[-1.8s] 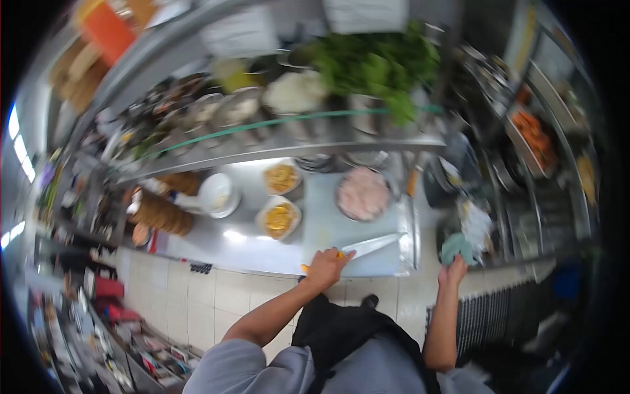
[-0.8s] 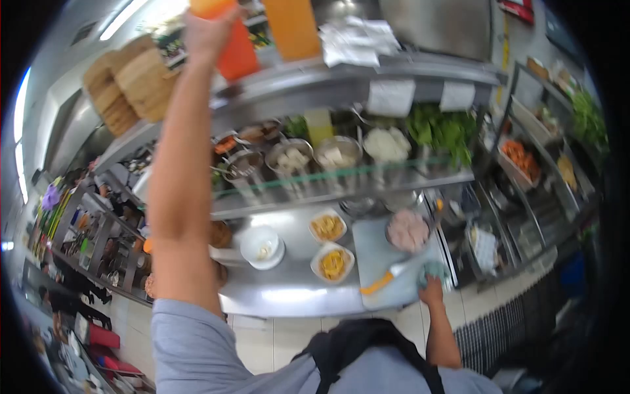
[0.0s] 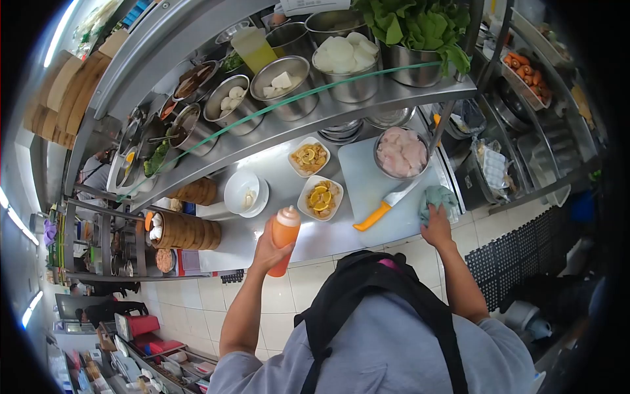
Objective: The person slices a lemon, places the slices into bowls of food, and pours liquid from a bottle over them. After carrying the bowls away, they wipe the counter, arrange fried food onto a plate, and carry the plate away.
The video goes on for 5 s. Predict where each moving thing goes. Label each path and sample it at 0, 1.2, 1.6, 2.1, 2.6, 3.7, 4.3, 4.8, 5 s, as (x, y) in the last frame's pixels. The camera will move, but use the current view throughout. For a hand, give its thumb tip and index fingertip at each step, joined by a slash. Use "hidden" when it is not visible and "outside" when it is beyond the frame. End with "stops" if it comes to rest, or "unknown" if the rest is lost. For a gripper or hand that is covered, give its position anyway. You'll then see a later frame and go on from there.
red-orange sauce squeeze bottle: (282, 241) (281, 194) (278, 190) (273, 202) (265, 199) (281, 210) (282, 226) (63, 38) (91, 18)
left hand: (293, 241)/(277, 213) (295, 202)/(302, 178) (293, 198)/(299, 177) (287, 207)/(294, 189) (278, 206)/(283, 191) (292, 216)/(297, 197) (284, 232)/(259, 203) unknown

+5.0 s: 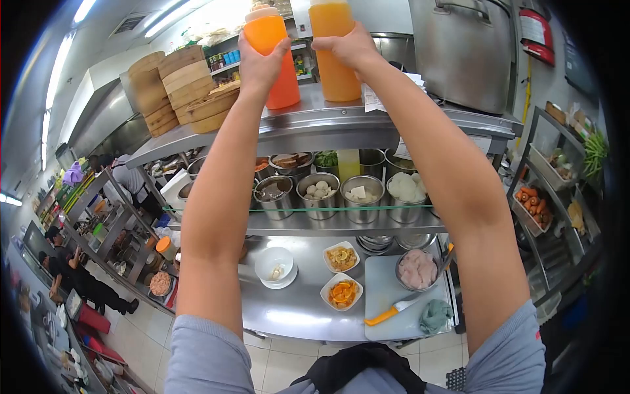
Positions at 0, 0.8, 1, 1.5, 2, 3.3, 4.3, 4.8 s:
red-orange sauce squeeze bottle: (273, 57) (289, 107) stops
yellow sauce squeeze bottle: (335, 49) (286, 287) (285, 308) (275, 313) (268, 313) (271, 288) (255, 281) (251, 286)
white bowl of food with lemon slices: (341, 257) (341, 257) (340, 258) (333, 261) (313, 281) (303, 293) stops
left hand: (288, 38)/(250, 29) (311, 291)/(290, 270) (296, 303)/(276, 292) (287, 308)/(266, 297) (274, 306)/(261, 290) (286, 293)/(291, 279) (265, 286)/(271, 272) (260, 291)/(265, 280)
right hand: (314, 39)/(333, 29) (300, 302)/(302, 262) (345, 267)/(345, 260) (345, 260)/(348, 255) (328, 276)/(328, 270) (439, 310)/(439, 305) stops

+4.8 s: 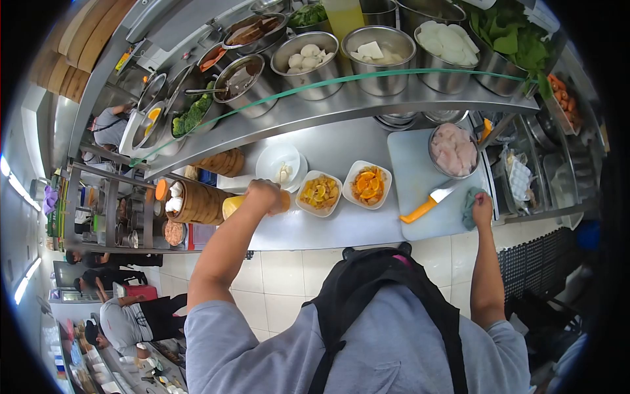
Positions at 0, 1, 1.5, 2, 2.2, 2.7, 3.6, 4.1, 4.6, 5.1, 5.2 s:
yellow sauce squeeze bottle: (258, 204) (271, 211) (284, 217) (294, 227) (223, 188) hidden hidden hidden hidden hidden hidden
white bowl of food with orange slices: (367, 185) (367, 185) (367, 185) (367, 185) (367, 185) (367, 185) (367, 185) (368, 185) (345, 221) (236, 300) (217, 319)
white bowl of food with lemon slices: (319, 193) (319, 193) (319, 193) (319, 193) (319, 193) (319, 193) (319, 193) (318, 195) (281, 270) (227, 360) (225, 375)
left hand: (268, 211)/(271, 192) (284, 217)/(283, 197) (296, 220)/(290, 193) (297, 221)/(273, 203) (198, 195)/(174, 168) unknown
right hand: (478, 198)/(477, 194) (477, 198)/(477, 195) (477, 197)/(477, 194) (477, 191)/(477, 193) (478, 188)/(477, 191) (476, 194)/(476, 195) (418, 209)/(417, 203) (373, 202)/(377, 195) (358, 232)/(360, 221) (244, 303)/(239, 297) (224, 321)/(220, 316)

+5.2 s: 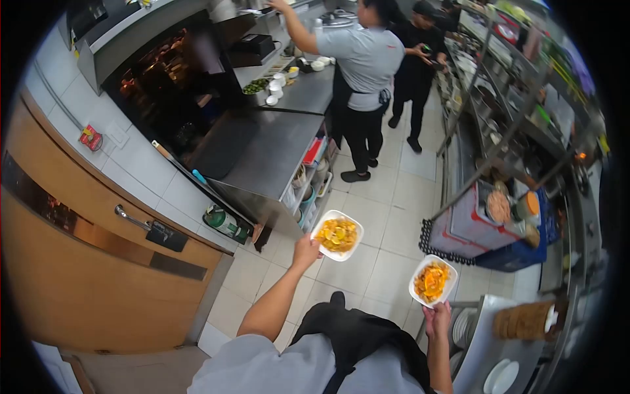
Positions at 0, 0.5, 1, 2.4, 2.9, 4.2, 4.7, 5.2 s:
white bowl of food with orange slices: (433, 281) (332, 156) (291, 131) hidden hidden hidden hidden hidden
white bowl of food with lemon slices: (337, 235) (271, 180) (269, 159) hidden hidden hidden hidden hidden
left hand: (315, 237)/(317, 237) (261, 189)/(264, 190) (260, 184)/(259, 187) outside outside outside outside outside
right hand: (435, 302)/(438, 290) (346, 169)/(345, 165) (299, 140)/(303, 141) outside outside outside outside outside

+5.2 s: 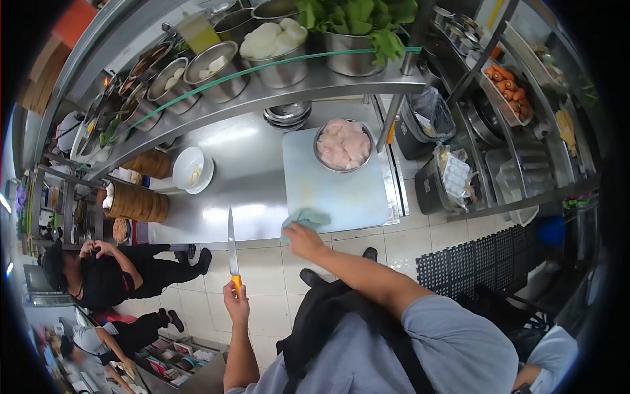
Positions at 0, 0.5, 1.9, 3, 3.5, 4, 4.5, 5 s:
knife with yellow-orange handle: (233, 258) (320, 218) (333, 192) (326, 198) stops
green cleaning cloth: (305, 222) (396, 187) (397, 196) stops
left hand: (242, 283)/(235, 279) (299, 239)/(295, 226) (306, 210)/(309, 206) (409, 193)/(411, 196) (374, 188)/(377, 185) (413, 181)/(408, 193) (434, 198)/(431, 192) (524, 263)/(522, 260)
right hand: (293, 240)/(286, 230) (396, 192)/(400, 183) (364, 154)/(372, 149) (486, 128)/(484, 129) (484, 126)/(485, 133) (459, 176)/(464, 169) (465, 284)/(460, 288) (504, 289)/(500, 291)

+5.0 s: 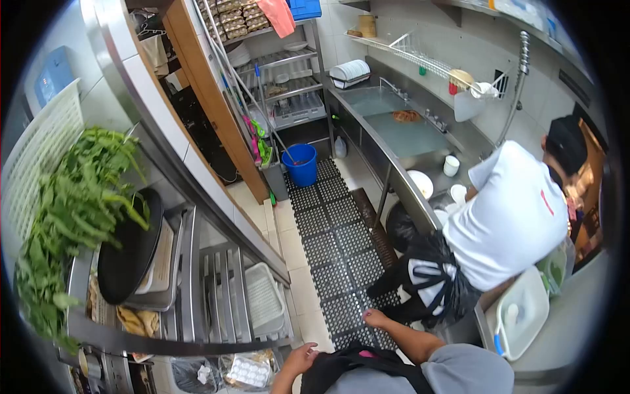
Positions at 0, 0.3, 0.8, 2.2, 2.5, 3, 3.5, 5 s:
left hand: (317, 350)/(316, 343) (316, 286)/(315, 282) (248, 118)/(240, 108) (270, 154)/(263, 159) (282, 166)/(276, 172) (333, 188)/(335, 197) (318, 250)/(308, 255) unknown
right hand: (361, 317)/(364, 317) (344, 238)/(344, 238) (346, 156)/(346, 158) (307, 105)/(307, 105) (303, 105)/(303, 105) (281, 114)/(277, 117) (262, 232)/(259, 241) outside

